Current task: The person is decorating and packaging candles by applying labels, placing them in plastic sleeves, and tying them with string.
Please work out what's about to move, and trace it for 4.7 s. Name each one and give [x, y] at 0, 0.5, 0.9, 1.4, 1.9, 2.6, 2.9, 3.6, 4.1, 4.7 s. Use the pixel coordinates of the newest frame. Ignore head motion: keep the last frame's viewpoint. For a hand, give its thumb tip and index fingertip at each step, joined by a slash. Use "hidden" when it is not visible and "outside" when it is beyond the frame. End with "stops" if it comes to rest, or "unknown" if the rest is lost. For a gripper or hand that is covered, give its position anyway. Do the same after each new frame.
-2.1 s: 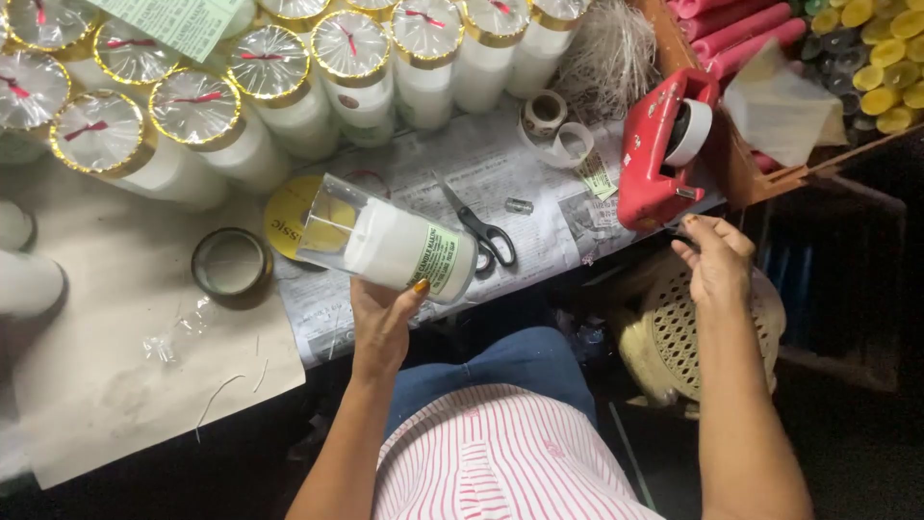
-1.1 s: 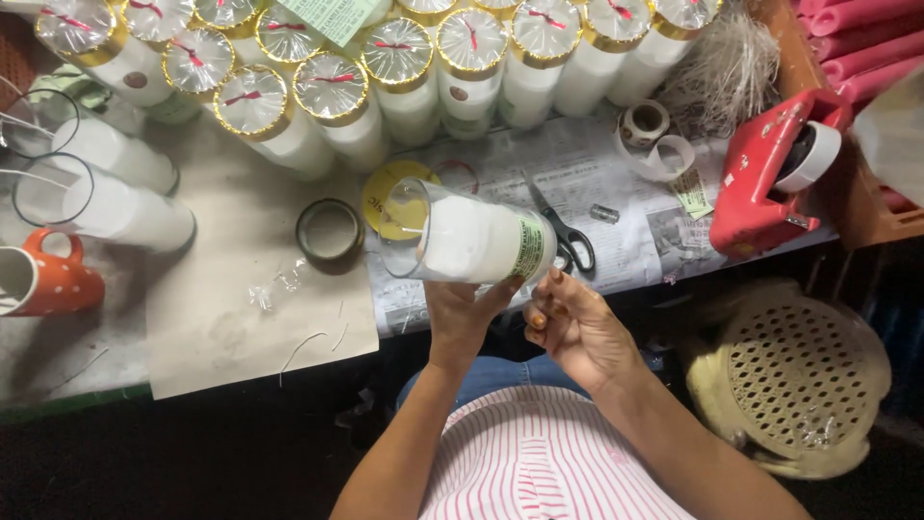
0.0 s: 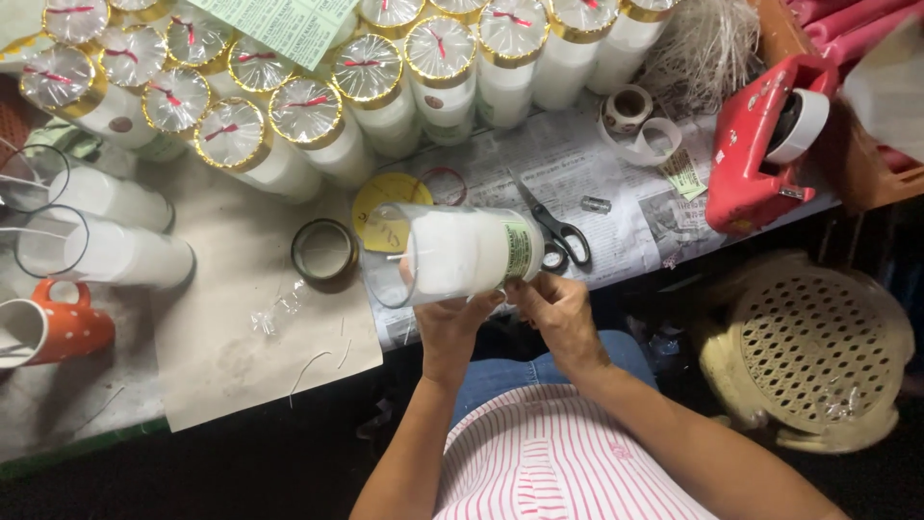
white candle in clear glass with green label: [456, 253] [453, 261] [470, 212] [489, 216] [489, 208] stops
left hand: [503, 290]/[434, 227] [489, 269]/[450, 240] [506, 256]/[464, 195] [488, 267]/[449, 196] [417, 289]/[400, 262] [426, 297]/[410, 272] [397, 308]/[384, 283] [453, 296]/[439, 269] [367, 273]/[356, 249] [472, 268]/[445, 213]
right hand: [506, 279]/[519, 311] [493, 296]/[522, 301] [559, 311]/[563, 312] [556, 339]/[558, 336] [553, 345]/[556, 338] [514, 325]/[538, 310] [574, 294]/[594, 283] [581, 313]/[598, 321] [645, 338]/[653, 339] [534, 254]/[530, 217]

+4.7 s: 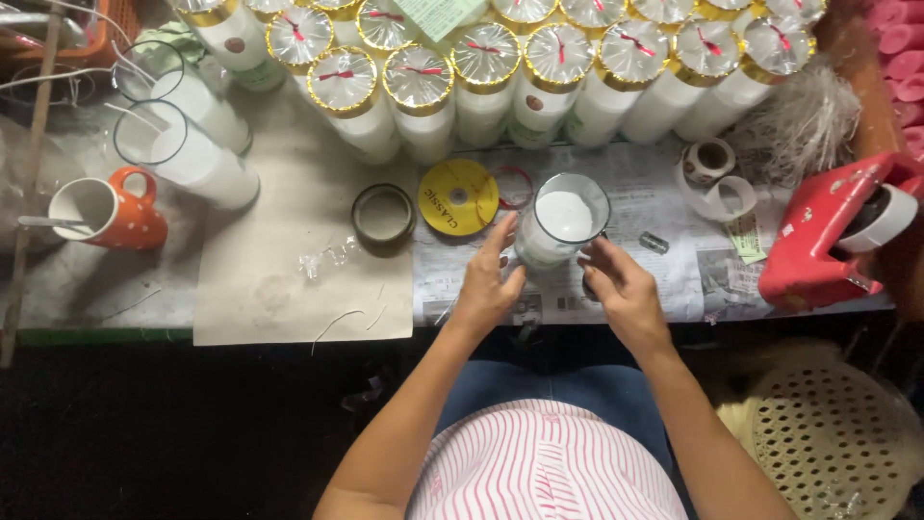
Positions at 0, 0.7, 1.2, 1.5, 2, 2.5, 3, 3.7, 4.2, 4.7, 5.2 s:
roll of gold tape: [383, 217] [383, 217] [353, 220] [350, 225] stops
small round brown sticker: hidden hidden hidden hidden hidden hidden hidden [676, 177] [692, 159] [701, 146] [701, 192]
left hand: [524, 270]/[515, 211] [491, 252]/[492, 209] [375, 251]/[372, 228] [380, 249]/[372, 225] [451, 254]/[450, 235] [470, 281]/[471, 263] [510, 319]/[517, 304] [671, 197]/[665, 194] [687, 179]/[692, 172] [682, 173]/[688, 166] [681, 229]/[689, 202]
right hand: [588, 272]/[593, 237] [601, 269]/[614, 231] [605, 281]/[628, 252] [603, 279]/[621, 254] [606, 280]/[615, 262] [701, 185]/[707, 182] [670, 181]/[675, 178] [683, 202]/[687, 190] [704, 176]/[708, 173] [718, 166]/[721, 171] [713, 208]/[704, 203]

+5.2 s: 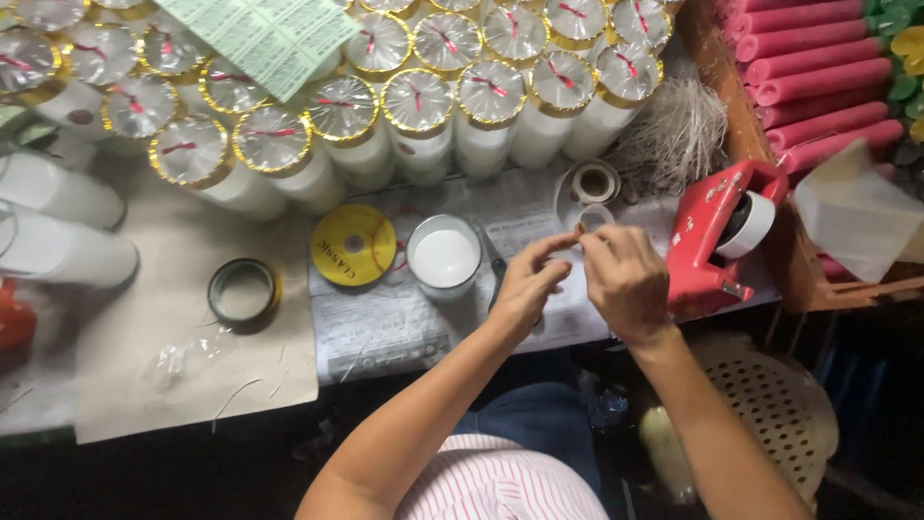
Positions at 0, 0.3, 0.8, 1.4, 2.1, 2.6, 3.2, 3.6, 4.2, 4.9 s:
white candle in clear glass with green label: [443, 257] [443, 257] [443, 257] [463, 263] [453, 308] [451, 315] [444, 261] [451, 254] stops
roll of gold tape: [243, 293] [243, 293] [243, 293] [243, 293] [243, 293] [243, 293] [243, 293] [243, 293] [245, 291] [414, 369]
small round brown sticker: [579, 230] [532, 291] [533, 304] [533, 302] [464, 288] [460, 290] hidden hidden hidden hidden
left hand: [569, 266]/[576, 236] [520, 326]/[530, 295] [447, 338]/[456, 315] [457, 225]/[463, 211] [437, 260]/[465, 269] [439, 264]/[463, 266] [449, 286]/[443, 214] [431, 292]/[409, 232] [268, 324]/[256, 312] [378, 379]/[394, 367]
right hand: [593, 245]/[583, 242] [553, 291]/[546, 280] [548, 309]/[545, 306] [549, 303]/[544, 301] [476, 281]/[477, 287] [460, 294]/[469, 295] [440, 299]/[472, 216] [444, 292]/[484, 220] [471, 310]/[501, 245] [448, 354]/[425, 338]

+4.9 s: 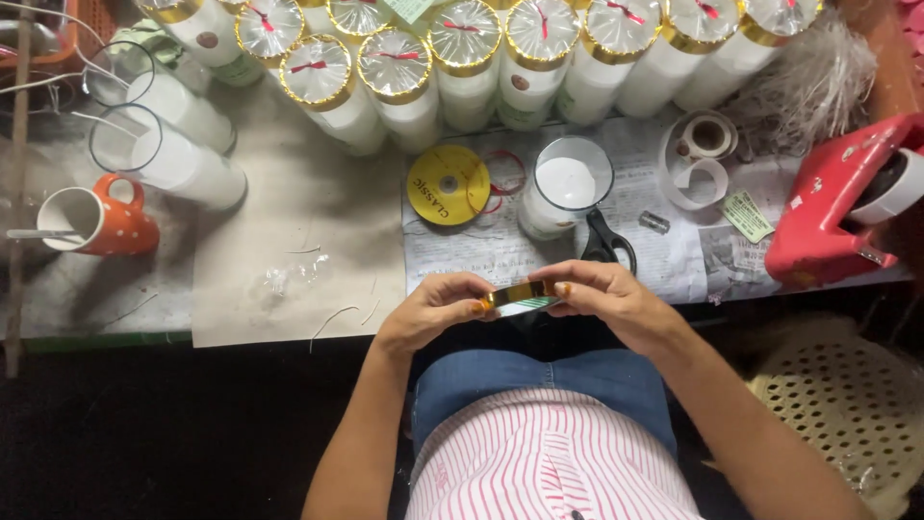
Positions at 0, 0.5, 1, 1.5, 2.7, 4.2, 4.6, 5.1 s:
roll of gold tape: [523, 298] [526, 308] [526, 319] [550, 307] [526, 291] [539, 313] [538, 308] [524, 277]
left hand: [483, 305]/[498, 297] [495, 313]/[509, 303] [500, 324]/[514, 311] [527, 325]/[543, 314] [534, 321]/[538, 300] [508, 305]/[529, 301] [512, 313]/[529, 303] [530, 295]/[536, 278]
right hand: [559, 286]/[532, 271] [557, 302]/[539, 295] [554, 309]/[543, 305] [575, 262]/[558, 262] [560, 290]/[553, 268] [562, 309]/[554, 313] [556, 297]/[551, 283] [565, 273]/[556, 260]

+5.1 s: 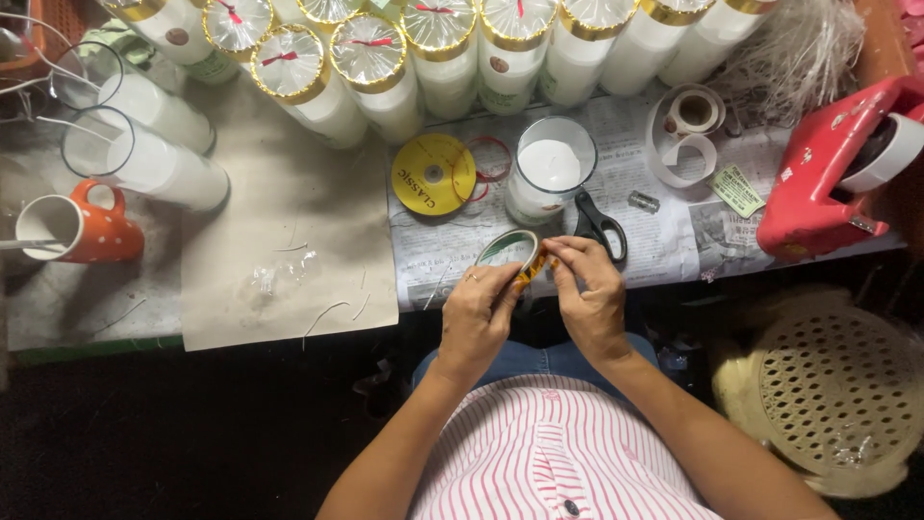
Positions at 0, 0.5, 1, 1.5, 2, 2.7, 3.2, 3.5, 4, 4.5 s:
roll of gold tape: [510, 263] [509, 264] [523, 277] [427, 179] [433, 168] [437, 165] stops
left hand: [520, 281]/[526, 264] [527, 288]/[529, 272] [546, 303]/[544, 284] [464, 211]/[447, 219] [471, 200]/[455, 202] [474, 197]/[459, 198] stops
right hand: [555, 257]/[545, 245] [560, 254]/[554, 254] [572, 252]/[573, 251] [612, 198]/[620, 202] [617, 196]/[623, 199] [620, 194]/[627, 196] [619, 180]/[626, 183] [610, 166]/[617, 166] [603, 158]/[606, 156] [574, 220]/[602, 154]

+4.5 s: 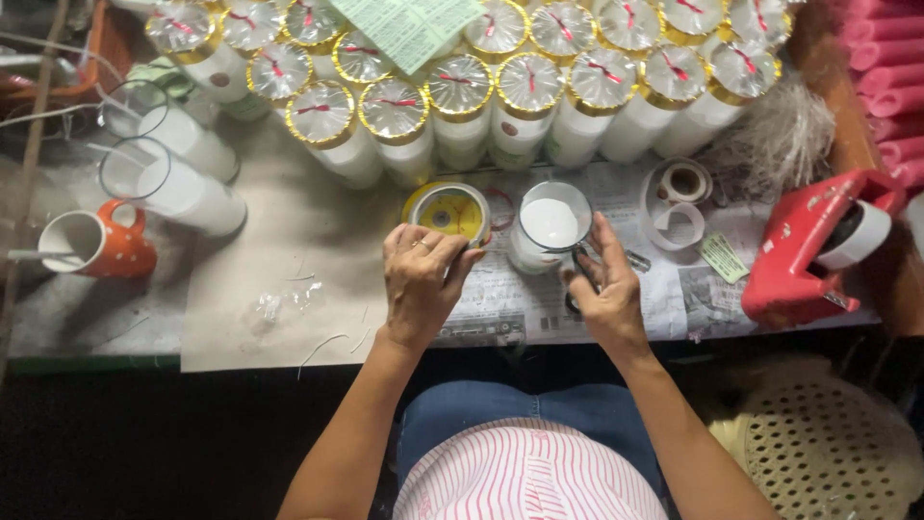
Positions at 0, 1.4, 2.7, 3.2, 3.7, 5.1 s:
white candle in clear glass with green label: [550, 227] [543, 238] stops
roll of gold tape: [449, 218] [463, 234] [483, 194] [467, 232] [468, 233] [468, 224]
left hand: [480, 251]/[467, 249] [511, 255]/[491, 259] [504, 229]/[490, 221] [509, 257]/[490, 256] [515, 260]/[498, 260] [513, 254]/[495, 252]
right hand: [569, 276]/[598, 218] [551, 281]/[561, 190] [532, 287]/[554, 199] [550, 291]/[577, 192] [513, 267]/[585, 212] [558, 299]/[574, 196]

